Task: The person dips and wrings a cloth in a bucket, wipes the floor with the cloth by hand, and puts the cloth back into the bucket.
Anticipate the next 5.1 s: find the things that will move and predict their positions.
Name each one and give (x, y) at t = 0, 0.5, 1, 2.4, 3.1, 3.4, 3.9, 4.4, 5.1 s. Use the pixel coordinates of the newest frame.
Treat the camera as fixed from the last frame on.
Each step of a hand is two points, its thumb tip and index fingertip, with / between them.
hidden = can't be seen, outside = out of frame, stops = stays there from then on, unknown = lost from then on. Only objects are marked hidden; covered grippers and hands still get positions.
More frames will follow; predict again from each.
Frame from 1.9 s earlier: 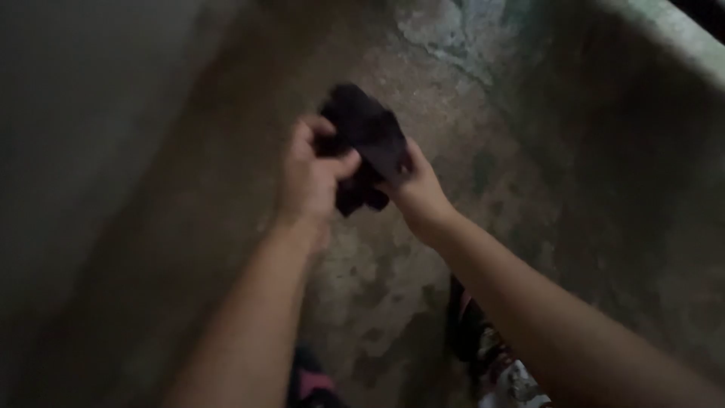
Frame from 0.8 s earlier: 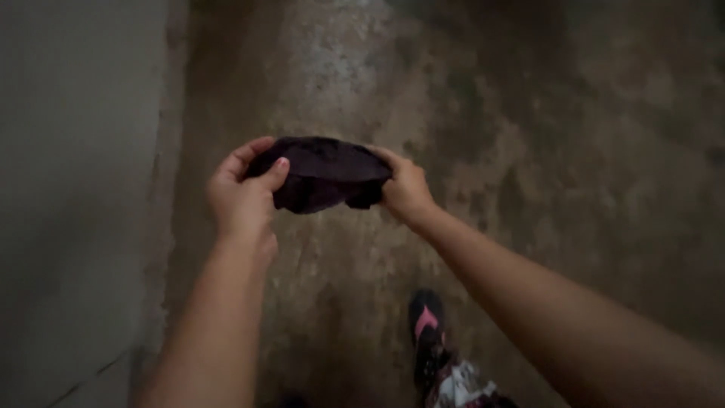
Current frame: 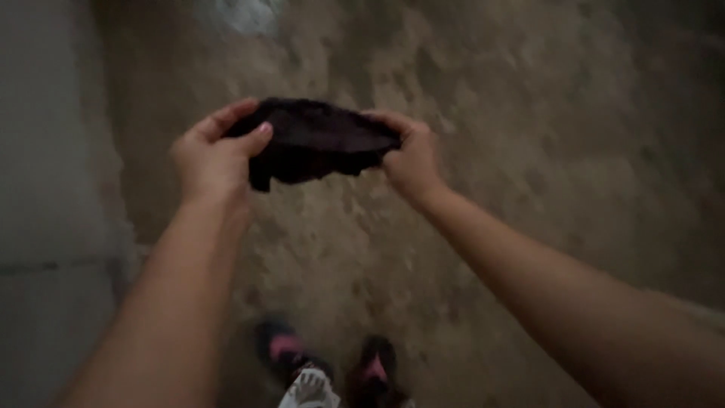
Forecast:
dark purple cloth: (317, 141) (387, 227) (398, 319) outside outside outside outside outside outside
left hand: (268, 127)/(254, 106) (345, 216)/(338, 192) (344, 304)/(334, 297) outside outside outside outside outside outside
right hand: (379, 142)/(364, 115) (439, 223)/(432, 203) (454, 313)/(447, 293) outside outside outside outside outside outside

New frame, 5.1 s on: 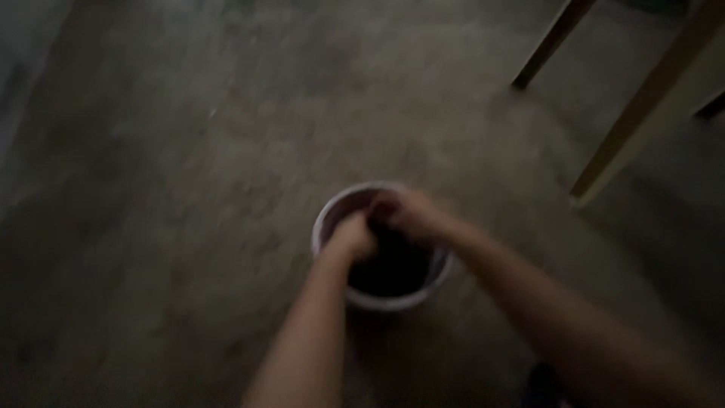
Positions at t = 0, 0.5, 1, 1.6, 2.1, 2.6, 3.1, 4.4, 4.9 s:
dark purple cloth: (387, 244) (369, 256) (383, 238) (397, 188) (397, 223) (402, 210) (388, 209) (382, 246) (387, 204)
left hand: (370, 239)/(373, 220) (366, 223)/(366, 213) (385, 203)/(379, 218) (391, 234)/(369, 204) (390, 216)/(372, 175) (365, 172)/(374, 172) (375, 169)/(388, 179) (354, 191)/(385, 182) (360, 171)/(387, 189)
right hand: (386, 217)/(375, 212) (373, 239)/(366, 239) (386, 190)/(373, 192) (436, 132)/(451, 131) (423, 184)/(377, 200) (430, 191)/(394, 193) (416, 175)/(382, 190) (358, 208)/(371, 207) (375, 195)/(382, 192)

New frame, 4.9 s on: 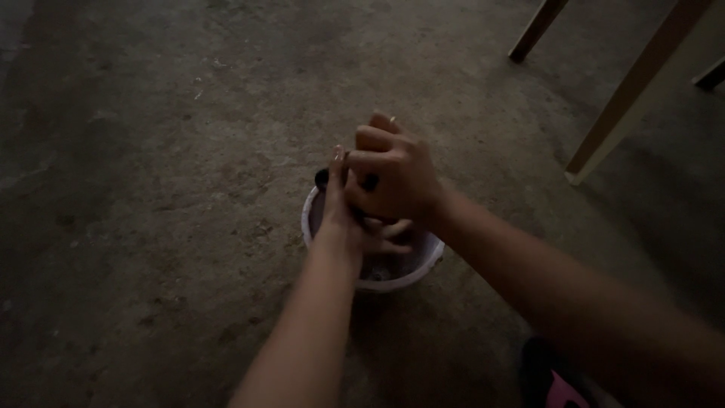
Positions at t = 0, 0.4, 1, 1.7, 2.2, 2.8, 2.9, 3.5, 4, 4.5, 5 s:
dark purple cloth: (368, 184) (367, 191) (356, 187) (346, 184) (344, 206) (368, 209) (370, 211) (373, 215) (373, 216) (367, 205) (356, 193)
left hand: (337, 150)/(368, 170) (347, 148)/(356, 153) (321, 132)/(335, 155) (325, 164)/(361, 154) (366, 165)/(367, 177) (383, 200)/(370, 198) (384, 198)/(371, 194) (382, 196)/(369, 184) (379, 191)/(370, 184) (375, 188)/(358, 181) (390, 167)/(367, 179)
right hand: (354, 174)/(361, 170) (366, 152)/(385, 125) (358, 144)/(369, 146) (333, 179)/(330, 172) (334, 266)/(350, 258) (313, 273)/(311, 258) (313, 276)/(303, 256) (317, 273)/(302, 251) (325, 273)/(309, 256) (321, 272)/(300, 255) (296, 266)/(285, 248)

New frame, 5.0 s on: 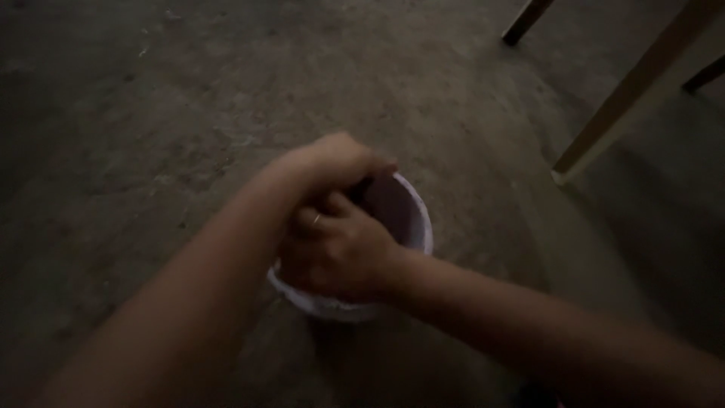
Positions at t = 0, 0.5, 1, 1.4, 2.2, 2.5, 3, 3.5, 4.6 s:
dark purple cloth: (357, 190) (345, 222) (244, 65) (230, 81) hidden hidden hidden hidden outside
left hand: (396, 163)/(367, 174) (372, 190)/(355, 188) (183, 14)/(191, 24) (210, 13)/(200, 26) unknown
right hand: (285, 273)/(273, 251) (322, 302)/(310, 291) (265, 81)/(256, 10) (238, 127)/(251, 73) outside unknown

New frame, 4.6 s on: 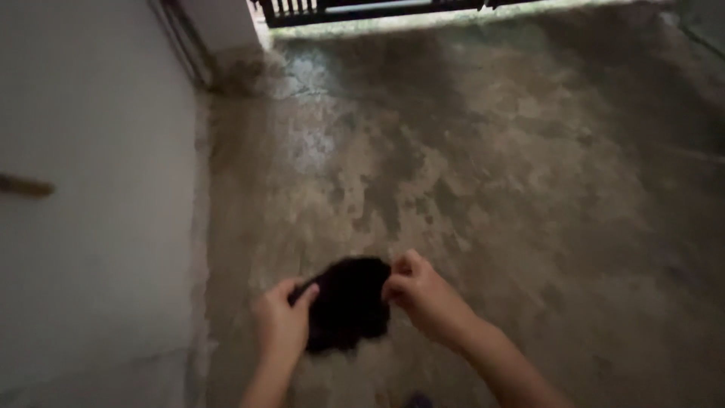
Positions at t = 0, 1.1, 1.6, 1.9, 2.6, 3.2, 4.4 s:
dark purple cloth: (346, 303) (338, 273) (339, 273) (331, 268) (310, 221) (294, 241) (301, 195)
left hand: (312, 286)/(299, 282) (287, 265)/(272, 250) (280, 258)/(268, 239) (284, 264)/(273, 248) (282, 258)/(275, 240) (268, 258)/(261, 251) (267, 176)/(262, 162)
right hand: (395, 303)/(391, 299) (317, 284)/(332, 259) (333, 275)/(334, 260) (335, 250)/(338, 243) (300, 205)/(303, 201) (275, 214)/(273, 222) (318, 149)/(323, 157)

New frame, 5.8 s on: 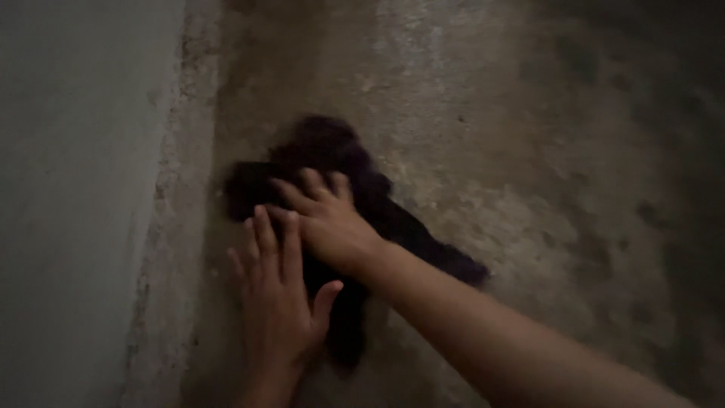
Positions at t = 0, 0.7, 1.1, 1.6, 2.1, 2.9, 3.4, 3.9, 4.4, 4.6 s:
dark purple cloth: (340, 215) (291, 193) (413, 200) (595, 226) (461, 229) (523, 204) (639, 271) (422, 238) (426, 213) (536, 229)
left hand: (338, 274)/(285, 213) (324, 258)/(262, 212) (336, 286)/(297, 228) (331, 282)/(288, 231) (334, 282)/(286, 232) (328, 282)/(295, 232) (333, 284)/(291, 235) (308, 285)/(288, 236) (296, 284)/(286, 229) (296, 283)/(287, 233)
right hand: (289, 238)/(270, 209) (280, 210)/(254, 200) (436, 213)/(401, 197) (595, 234)/(579, 199) (416, 255)/(392, 234) (534, 208)/(505, 192) (639, 278)/(619, 244) (380, 249)/(348, 230) (415, 218)/(390, 199) (537, 233)/(521, 204)

